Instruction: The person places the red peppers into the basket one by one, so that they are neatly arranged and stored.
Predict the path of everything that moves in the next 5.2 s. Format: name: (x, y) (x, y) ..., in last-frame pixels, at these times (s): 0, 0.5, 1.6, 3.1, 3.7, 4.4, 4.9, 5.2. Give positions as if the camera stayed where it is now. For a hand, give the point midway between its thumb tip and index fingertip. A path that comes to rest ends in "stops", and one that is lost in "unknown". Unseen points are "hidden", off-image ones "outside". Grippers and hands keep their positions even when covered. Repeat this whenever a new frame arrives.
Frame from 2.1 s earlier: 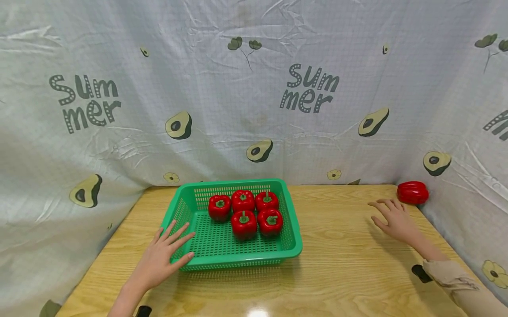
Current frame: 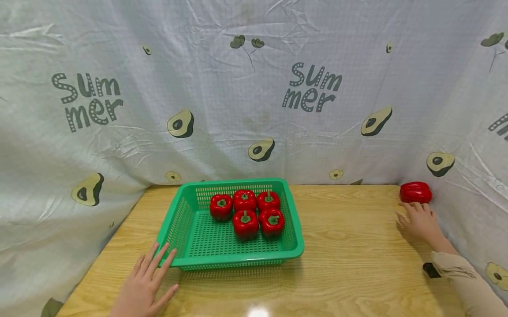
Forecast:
red bell pepper: (416, 193) (416, 193) (414, 192) (414, 197) (411, 202) (411, 206) (406, 207) (399, 203)
right hand: (395, 211) (400, 212) (410, 198) (416, 199) (413, 205) (411, 206) (404, 208) (397, 204)

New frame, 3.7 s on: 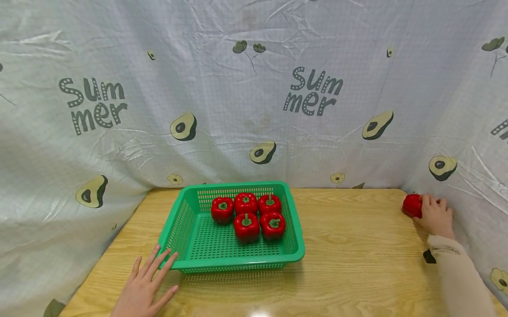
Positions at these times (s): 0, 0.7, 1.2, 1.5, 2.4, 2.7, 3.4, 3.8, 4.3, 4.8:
red bell pepper: (414, 206) (414, 209) (409, 211) (402, 207) (381, 208) (367, 209) (341, 211) (327, 211) (311, 211) (289, 213)
right hand: (416, 208) (414, 210) (407, 211) (400, 208) (375, 208) (362, 209) (332, 214) (317, 214) (302, 216) (278, 219)

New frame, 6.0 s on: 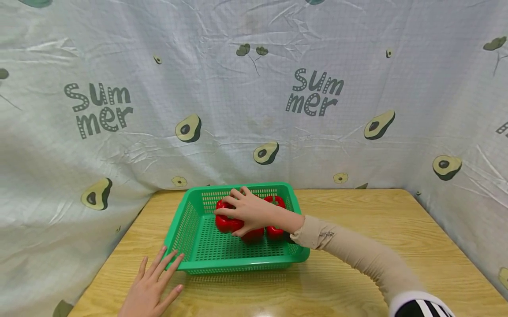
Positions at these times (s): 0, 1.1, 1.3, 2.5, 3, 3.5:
right hand: (220, 224) (215, 231) (215, 232) (220, 231) (233, 231) (261, 235)

